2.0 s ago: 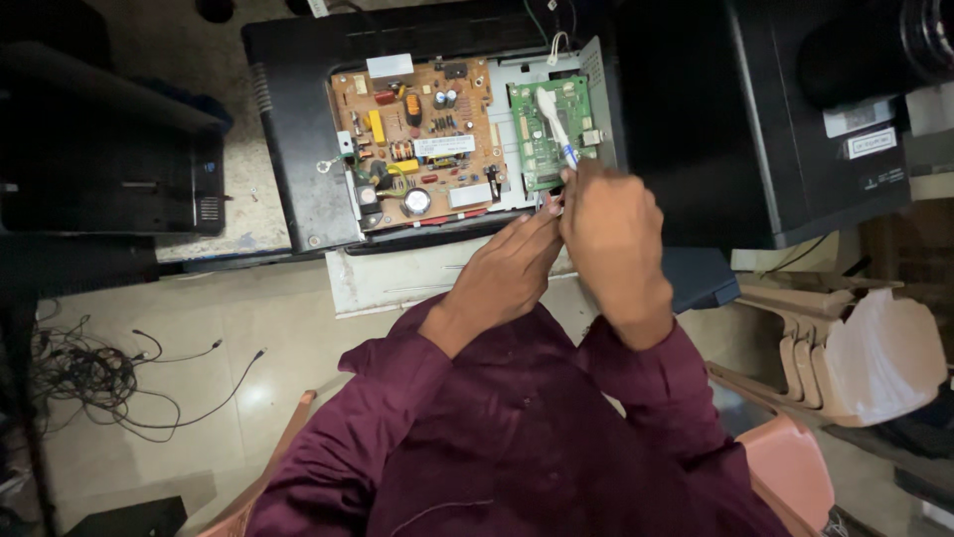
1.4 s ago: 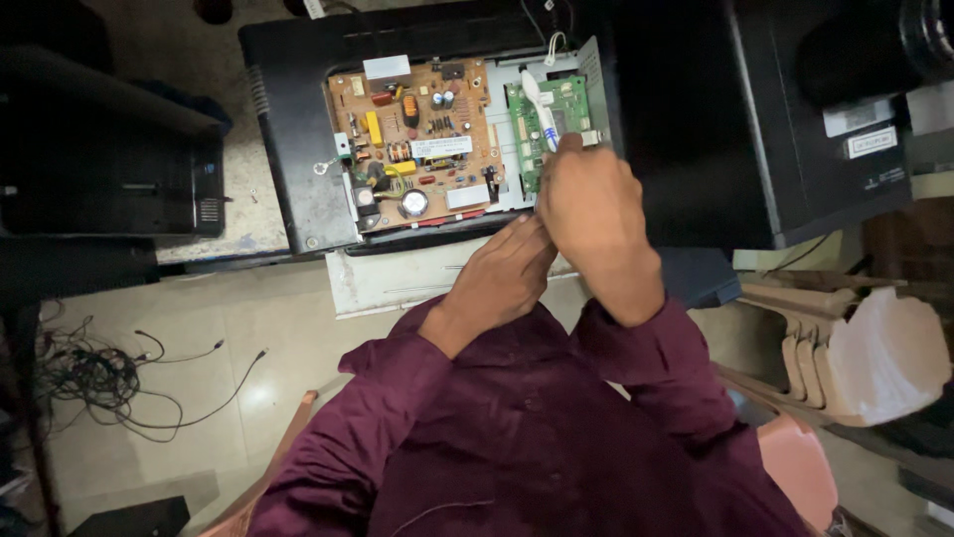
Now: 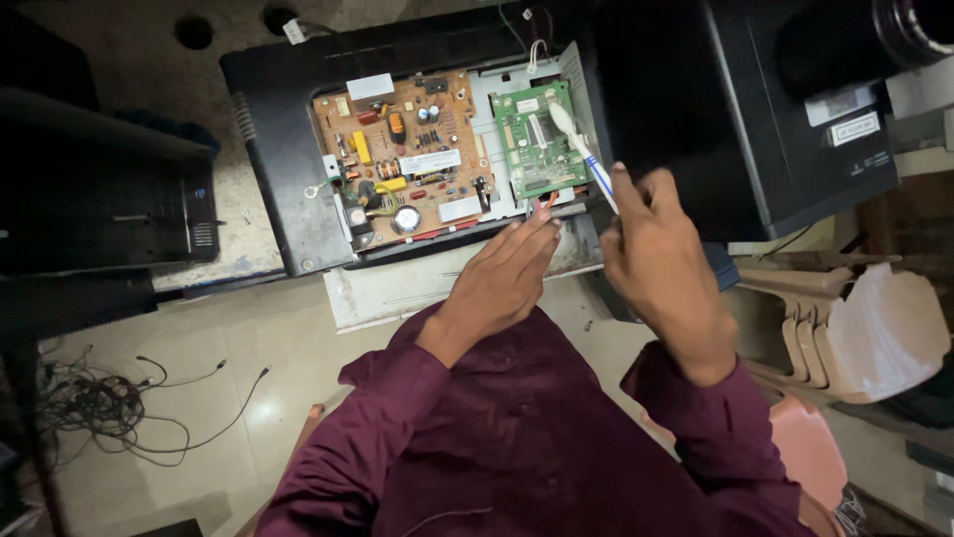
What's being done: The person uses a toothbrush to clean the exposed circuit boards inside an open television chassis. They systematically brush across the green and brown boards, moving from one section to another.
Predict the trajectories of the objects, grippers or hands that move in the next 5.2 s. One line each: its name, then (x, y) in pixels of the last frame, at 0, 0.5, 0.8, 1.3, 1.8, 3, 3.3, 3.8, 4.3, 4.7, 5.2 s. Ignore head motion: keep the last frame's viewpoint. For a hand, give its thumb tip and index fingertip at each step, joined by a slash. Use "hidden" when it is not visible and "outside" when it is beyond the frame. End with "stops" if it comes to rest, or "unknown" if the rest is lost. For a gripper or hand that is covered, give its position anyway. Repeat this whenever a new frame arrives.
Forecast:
white and blue toothbrush: (593, 167) (597, 164) (593, 151) (593, 140) (581, 132) (592, 144) (605, 121) (576, 98) (566, 94) (559, 107) (564, 140)
right hand: (611, 220)/(618, 155) (609, 221)/(621, 191) (607, 210)/(613, 168) (601, 202)/(603, 157) (589, 197)/(593, 154) (602, 195)/(609, 157) (635, 169)/(638, 138) (628, 104)/(625, 84) (607, 86)/(612, 76) (607, 98)/(610, 91) (619, 129)/(617, 123)

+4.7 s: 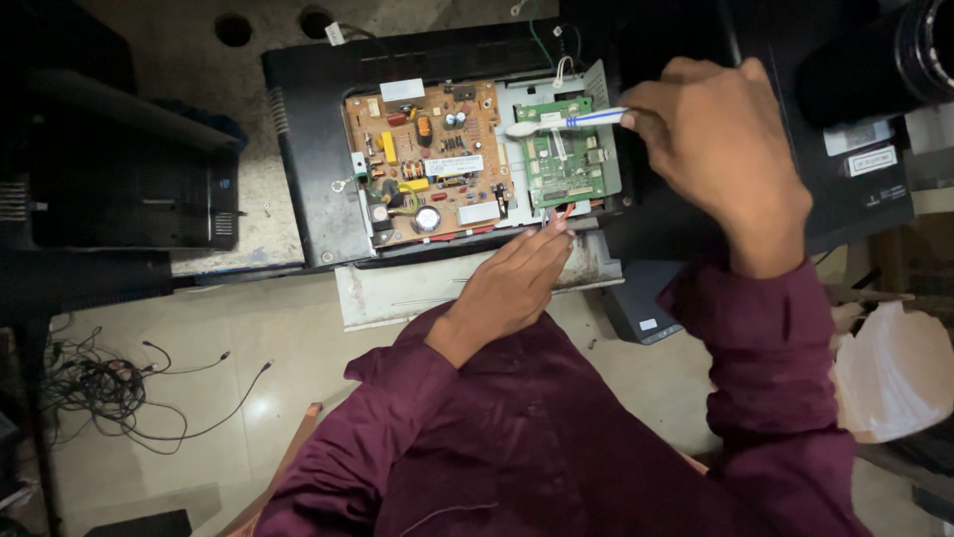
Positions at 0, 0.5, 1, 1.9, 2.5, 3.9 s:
white and blue toothbrush: (583, 119) (585, 152) (599, 181) (633, 225) (599, 247) (628, 234)
right hand: (630, 115)/(633, 108) (639, 144)/(637, 139) (648, 162)/(645, 152) (675, 237)/(674, 220) (629, 267)/(629, 257) (659, 254)/(663, 244)

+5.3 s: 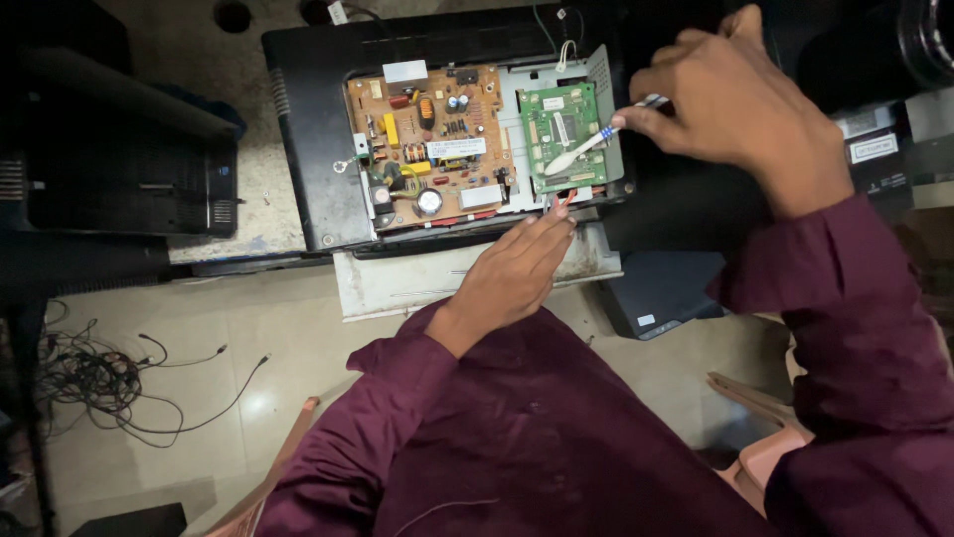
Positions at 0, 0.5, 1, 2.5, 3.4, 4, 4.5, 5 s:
white and blue toothbrush: (605, 134) (595, 136) (587, 141) (613, 134) (653, 174) (622, 223) (622, 219) (620, 210)
right hand: (621, 123)/(643, 97) (604, 134)/(634, 93) (602, 134)/(617, 86) (631, 131)/(653, 90) (665, 181)/(707, 177) (625, 231)/(635, 252) (624, 229)/(631, 245) (629, 224)/(634, 240)

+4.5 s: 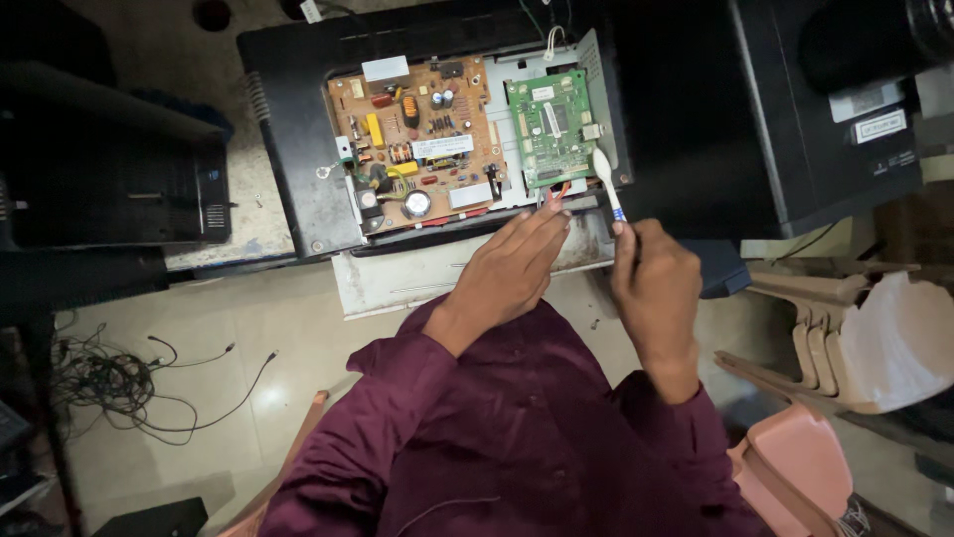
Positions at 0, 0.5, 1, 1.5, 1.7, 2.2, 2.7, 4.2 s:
white and blue toothbrush: (617, 212) (615, 203) (627, 197) (609, 189) (604, 175) (594, 182) (577, 192) (579, 189)
right hand: (620, 222)/(627, 237) (624, 217)/(631, 233) (635, 197)/(646, 213) (621, 191)/(634, 199) (615, 180)/(632, 198) (599, 186)/(617, 205) (584, 202)/(601, 220) (585, 195)/(601, 215)

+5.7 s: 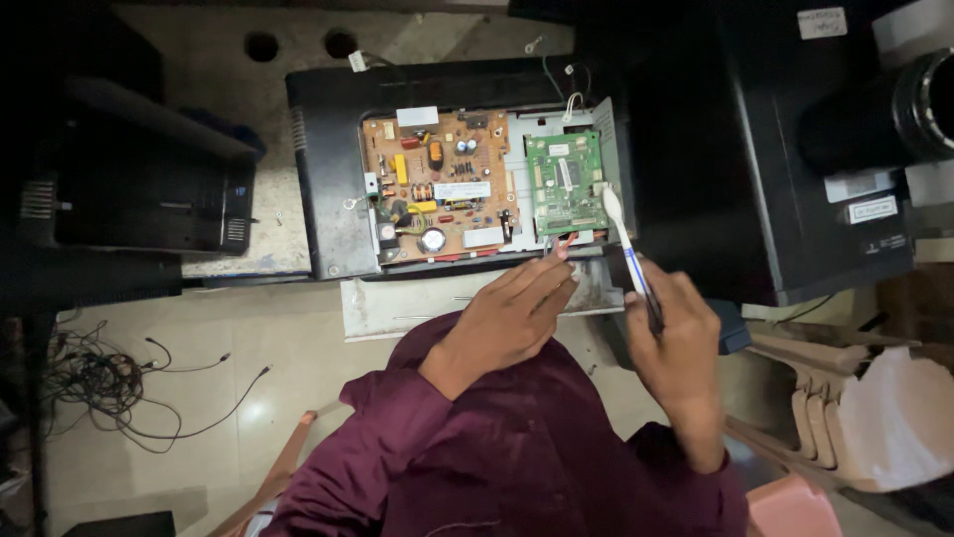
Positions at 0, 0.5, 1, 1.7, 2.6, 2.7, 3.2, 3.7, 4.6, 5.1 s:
white and blue toothbrush: (630, 257) (607, 185) (626, 271) (611, 283) (641, 309) (637, 307) (618, 293) (628, 302) (688, 322) (641, 322)
bundle of red and gray wires with white connectors: (563, 246) (565, 245) (565, 248) (563, 250) (569, 265) (567, 266) (568, 267) (569, 267) (573, 274) (576, 273)
left hand: (552, 314)/(571, 280) (553, 311)/(570, 280) (542, 312)/(566, 283) (544, 307)/(558, 287) (567, 283)/(563, 269) (558, 284)/(561, 271) (555, 277)/(556, 269) (558, 275)/(555, 268) (586, 285)/(564, 281) (580, 302)/(580, 286)
right hand: (634, 288)/(636, 252) (624, 220)/(632, 218) (641, 294)/(643, 295) (632, 293)/(633, 280) (648, 313)/(651, 316) (644, 305)/(654, 312) (634, 300)/(654, 303) (642, 300)/(669, 307) (693, 322)/(696, 336) (648, 325)/(666, 339)

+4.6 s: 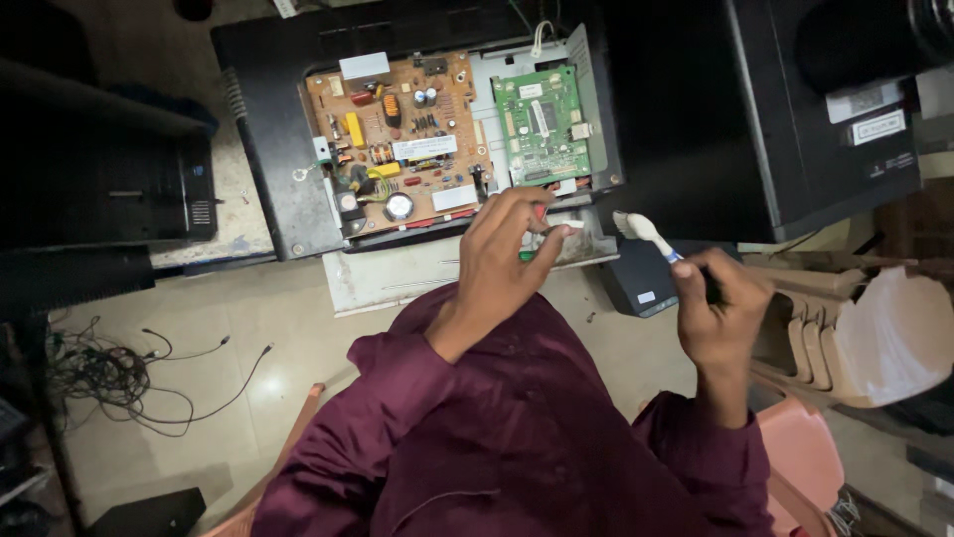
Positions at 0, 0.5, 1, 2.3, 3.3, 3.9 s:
white and blue toothbrush: (674, 260) (626, 265) (635, 257) (505, 249) (542, 220) (511, 240)
left hand: (562, 231)/(536, 229) (557, 251)/(555, 233) (547, 249)/(550, 223) (293, 233)/(275, 219) (354, 203)/(301, 150) (358, 204)/(308, 150)
right hand: (678, 259)/(683, 274) (633, 268)/(653, 279) (642, 264)/(666, 273) (535, 257)/(544, 244) (560, 231)/(577, 220) (539, 248)/(560, 236)

